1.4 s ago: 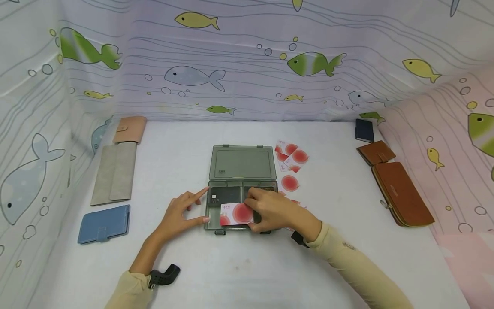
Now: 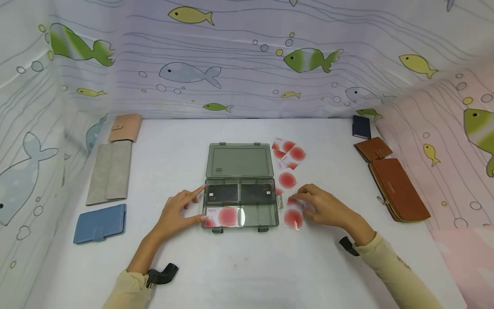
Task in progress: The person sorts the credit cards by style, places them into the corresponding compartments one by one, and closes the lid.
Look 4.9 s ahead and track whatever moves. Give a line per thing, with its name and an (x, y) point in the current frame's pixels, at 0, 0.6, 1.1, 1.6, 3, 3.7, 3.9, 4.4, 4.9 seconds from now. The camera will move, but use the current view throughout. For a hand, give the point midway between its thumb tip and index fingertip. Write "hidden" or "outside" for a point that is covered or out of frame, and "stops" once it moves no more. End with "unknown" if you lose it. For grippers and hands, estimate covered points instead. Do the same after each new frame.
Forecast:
white card with red circles: (293, 214) (296, 214) (300, 209) (301, 207) (264, 212) (257, 216) stops
right hand: (294, 206) (296, 207) (304, 211) (305, 212) (272, 214) (264, 216) (267, 210) (287, 181) (285, 184)

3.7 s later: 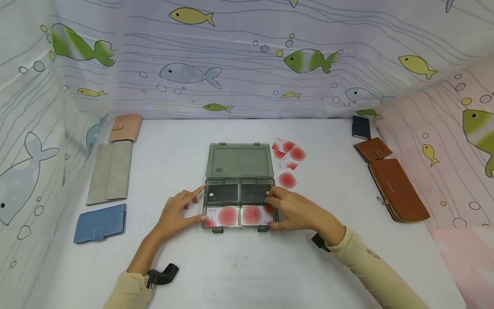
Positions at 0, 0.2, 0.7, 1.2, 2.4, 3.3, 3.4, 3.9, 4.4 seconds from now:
white card with red circles: (286, 182) (286, 182) (286, 182) (287, 184) (289, 184) (266, 208) (264, 211) (258, 215) (257, 216)
right hand: (264, 216) (267, 210) (287, 182) (285, 184) (293, 190) (270, 210) (268, 213) (263, 212) (289, 167)

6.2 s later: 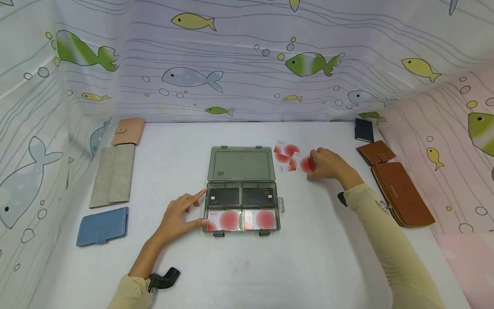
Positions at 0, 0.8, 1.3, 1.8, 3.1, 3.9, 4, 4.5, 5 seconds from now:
white card with red circles: (305, 164) (279, 184) (250, 207) (235, 217) (224, 220) stops
right hand: (307, 168) (286, 189) (257, 210) (241, 220) (282, 159) (290, 154) stops

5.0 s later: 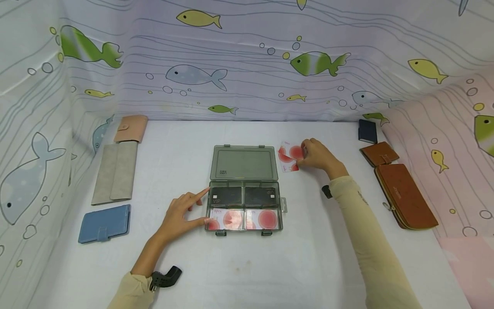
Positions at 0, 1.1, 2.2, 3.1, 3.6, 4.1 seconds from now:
white card with red circles: (293, 151) (299, 162) (279, 202) (256, 220) stops
right hand: (296, 156) (303, 167) (286, 206) (286, 172) (286, 171) (290, 171)

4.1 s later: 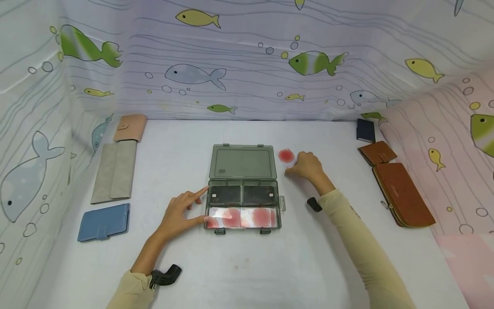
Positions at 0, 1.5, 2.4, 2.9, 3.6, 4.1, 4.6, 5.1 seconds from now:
white card with red circles: (288, 160) (297, 163) (253, 202) (238, 215) (224, 216) stops
left hand: (203, 204) (203, 204) (203, 203) (203, 203) (202, 203) (202, 203) (200, 166) (202, 157)
right hand: (288, 170) (300, 175) (263, 209) (245, 220) (229, 220) (228, 213) (271, 159) (271, 155)

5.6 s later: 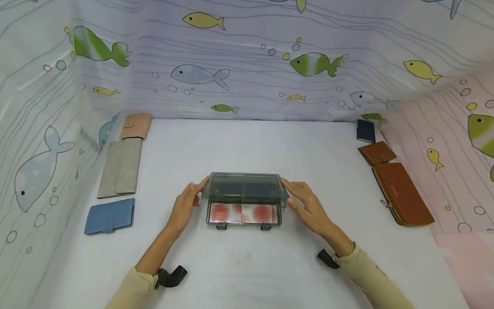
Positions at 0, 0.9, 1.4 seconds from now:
left hand: (197, 181) (213, 218) (212, 218)
right hand: (279, 190) (272, 209) (272, 210)

